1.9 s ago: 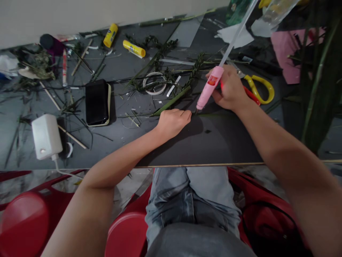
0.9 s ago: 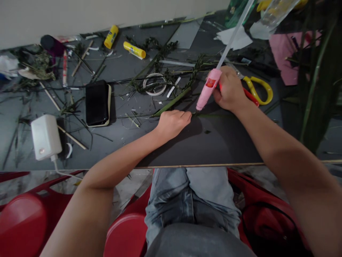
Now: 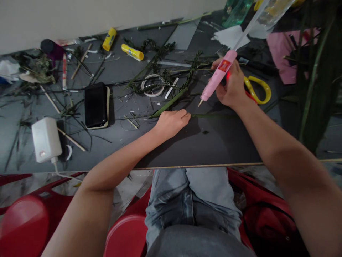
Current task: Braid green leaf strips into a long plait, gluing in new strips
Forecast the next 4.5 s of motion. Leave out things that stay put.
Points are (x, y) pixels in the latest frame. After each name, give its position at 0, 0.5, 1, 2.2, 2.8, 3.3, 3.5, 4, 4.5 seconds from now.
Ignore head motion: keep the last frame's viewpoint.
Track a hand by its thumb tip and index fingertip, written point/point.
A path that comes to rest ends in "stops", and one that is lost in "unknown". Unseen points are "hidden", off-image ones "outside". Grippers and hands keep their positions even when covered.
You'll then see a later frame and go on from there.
pink hot glue gun: (221, 74) (220, 70) (195, 51) stops
long narrow green leaf strip: (222, 115) (222, 115) (222, 115) (205, 117) stops
left hand: (188, 117)/(185, 119) (188, 117)/(185, 119) (193, 123)/(189, 117) (190, 123)/(191, 115) (172, 117)/(171, 118) (174, 126)/(174, 114) (175, 126)/(175, 113) (177, 126)/(174, 113) (174, 115)/(172, 106)
right hand: (208, 83)/(207, 68) (207, 80)/(207, 59) (190, 55)/(192, 54) (200, 118)/(197, 116) (200, 120)/(193, 117) (201, 121)/(192, 119) (201, 121)/(195, 119) (200, 119)/(196, 117) (200, 118)/(196, 117)

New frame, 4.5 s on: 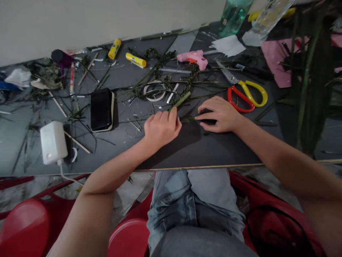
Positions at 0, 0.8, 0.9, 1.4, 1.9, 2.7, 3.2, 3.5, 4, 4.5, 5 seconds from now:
long narrow green leaf strip: (206, 120) (218, 112) (217, 112) (210, 97) (213, 102) (227, 103) (227, 105) (225, 106) (224, 107) (225, 103) (230, 105)
braided green leaf plait: (185, 93) (184, 99) (183, 100) (185, 104) (186, 102) (186, 95) stops
left hand: (175, 118)/(173, 109) (168, 105)/(162, 119) (164, 98)/(161, 114) (177, 129)/(183, 102) (178, 120)/(180, 113) (155, 108)/(169, 99) (177, 126)/(180, 120) (175, 120)/(179, 114) (180, 117)/(179, 121) stops
right hand: (200, 121)/(196, 120) (201, 115)/(197, 112) (200, 113)/(197, 111) (205, 97)/(203, 98) (198, 118)/(193, 99) (188, 121)/(188, 117) (188, 120)/(188, 116) (186, 120)/(185, 116) (186, 117)/(186, 114) (193, 111)/(190, 111) (195, 110)/(192, 105)

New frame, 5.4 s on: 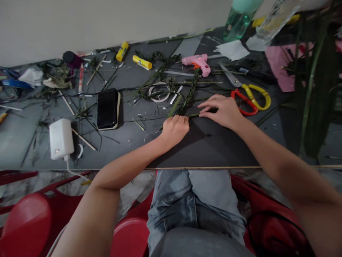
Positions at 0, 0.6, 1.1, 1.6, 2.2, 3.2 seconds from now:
long narrow green leaf strip: (214, 112) (232, 107) (231, 104) (230, 102) (233, 104) (234, 102)
left hand: (184, 117)/(182, 121) (188, 116)/(183, 122) (186, 117)/(183, 120) (193, 119)/(193, 118) (193, 118)/(191, 118) (184, 118)/(186, 116)
right hand: (199, 113)/(197, 108) (193, 113)/(195, 116) (198, 110)/(197, 113) (200, 111)/(199, 114) (200, 109)/(198, 109) (202, 112)/(200, 114)

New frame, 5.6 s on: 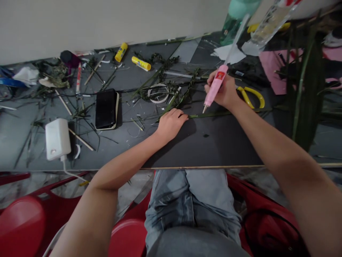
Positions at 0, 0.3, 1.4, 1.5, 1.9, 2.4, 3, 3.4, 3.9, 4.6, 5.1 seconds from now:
pink hot glue gun: hidden (208, 92) (210, 93) (211, 93) (212, 93) (201, 80) (187, 64) stops
long narrow green leaf strip: (222, 114) (221, 114) (221, 114) (221, 114) (221, 114) (221, 114) (216, 116) (214, 116) (211, 116) stops
left hand: (185, 118)/(185, 118) (186, 117)/(184, 117) (182, 117)/(183, 120) (183, 117)/(183, 119) (183, 118)/(183, 119) (184, 118)/(182, 120) (184, 118)/(184, 119) (183, 119)/(184, 119) (183, 118)/(184, 119) (190, 127)/(187, 119) (189, 126)/(187, 119)

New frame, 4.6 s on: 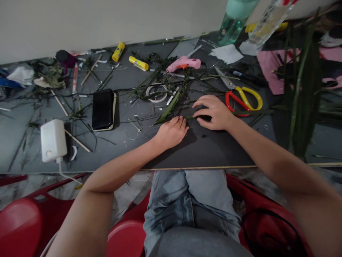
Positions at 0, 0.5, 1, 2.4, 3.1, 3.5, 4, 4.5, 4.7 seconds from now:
long narrow green leaf strip: (208, 116) (208, 117) (208, 116) (217, 115) (210, 114) (209, 117) (208, 117) (209, 117) (211, 117)
left hand: (188, 127)/(185, 119) (187, 126)/(185, 119) (182, 121)/(183, 120) stops
right hand: (197, 118)/(193, 118) (198, 119)/(194, 119) (197, 118)/(194, 119) (212, 97)/(207, 107) (197, 117)/(195, 117) (197, 118)/(195, 117) (198, 118)/(192, 118) (198, 116)/(195, 117) (199, 109)/(200, 108)

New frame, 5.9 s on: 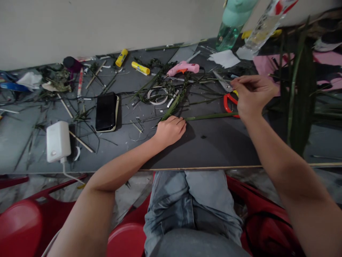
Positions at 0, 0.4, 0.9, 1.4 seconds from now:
left hand: (185, 123)/(184, 123) (185, 124)/(184, 122) (185, 124)/(184, 122) (189, 120)/(193, 116)
right hand: (232, 81)/(235, 81) (240, 77)/(242, 82) (227, 81)/(226, 86) (225, 59)/(232, 69)

